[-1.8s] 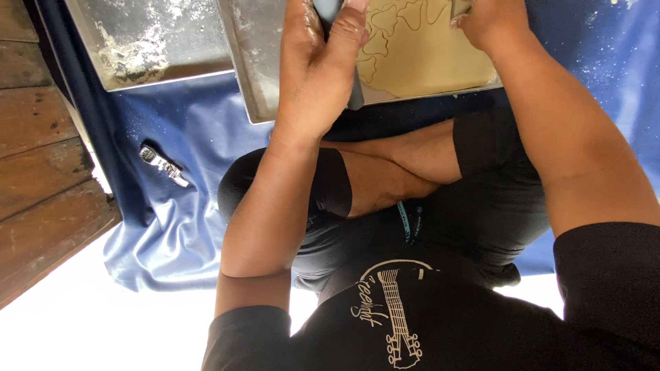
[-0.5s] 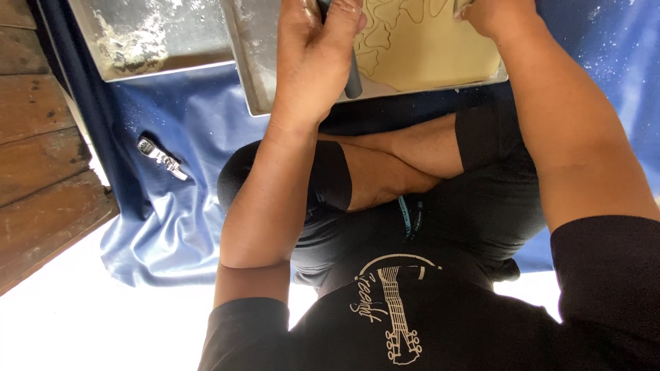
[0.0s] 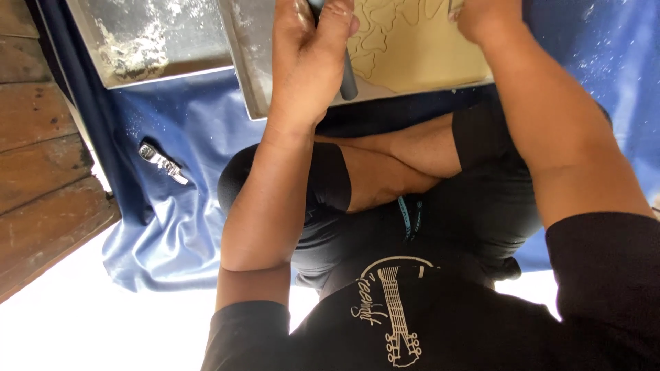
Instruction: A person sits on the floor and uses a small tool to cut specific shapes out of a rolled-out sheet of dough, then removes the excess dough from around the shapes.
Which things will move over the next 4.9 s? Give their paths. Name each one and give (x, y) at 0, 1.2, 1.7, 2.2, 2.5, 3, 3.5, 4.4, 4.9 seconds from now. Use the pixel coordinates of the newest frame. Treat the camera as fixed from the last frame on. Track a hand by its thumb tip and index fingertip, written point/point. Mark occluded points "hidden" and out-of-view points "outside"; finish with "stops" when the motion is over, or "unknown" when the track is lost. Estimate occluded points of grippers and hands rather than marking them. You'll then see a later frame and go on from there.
small metal cookie cutter: (455, 8) (458, 3) (456, 2) (499, 6) (474, 20) (483, 13) stops
left hand: outside outside/(345, 13) outside/(346, 16) outside/(347, 3) outside/(349, 1) outside/(360, 4) outside outside outside
right hand: (462, 13)/(477, 4) (465, 17)/(477, 1) (467, 16)/outside (497, 18)/outside (479, 36)/(480, 9) (483, 20)/(500, 8) (479, 18)/(500, 5) (476, 22)/(503, 0) (476, 19)/(493, 2)

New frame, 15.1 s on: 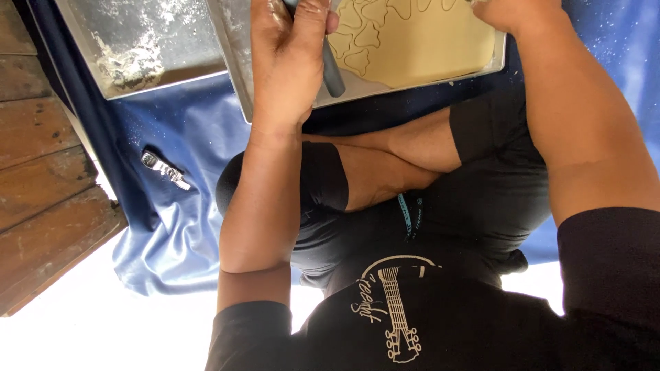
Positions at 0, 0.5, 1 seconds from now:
left hand: outside outside outside/(334, 11)

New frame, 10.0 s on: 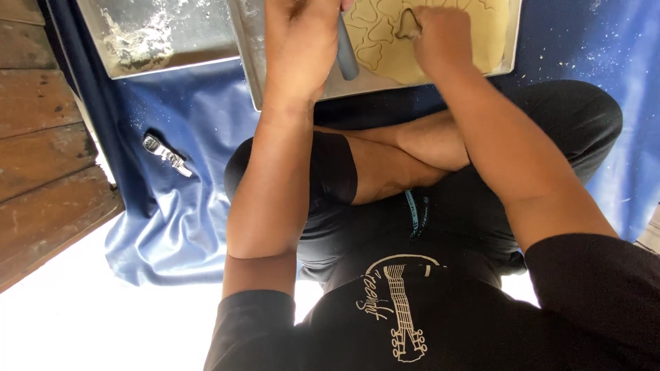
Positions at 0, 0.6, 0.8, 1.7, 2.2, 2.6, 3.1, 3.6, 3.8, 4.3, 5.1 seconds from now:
left hand: outside/(349, 2) outside/(347, 2) outside/(346, 2) outside outside/(352, 5) outside outside outside outside outside outside
right hand: (417, 34)/(416, 14) (410, 33)/(412, 6) (404, 34)/(408, 10) (415, 33)/(414, 9) (412, 39)/(411, 12) (413, 35)/(413, 14) (413, 41)/(412, 18) (417, 38)/(417, 22) (419, 39)/(420, 19) (417, 32)/(418, 20) (401, 34)/(409, 21)

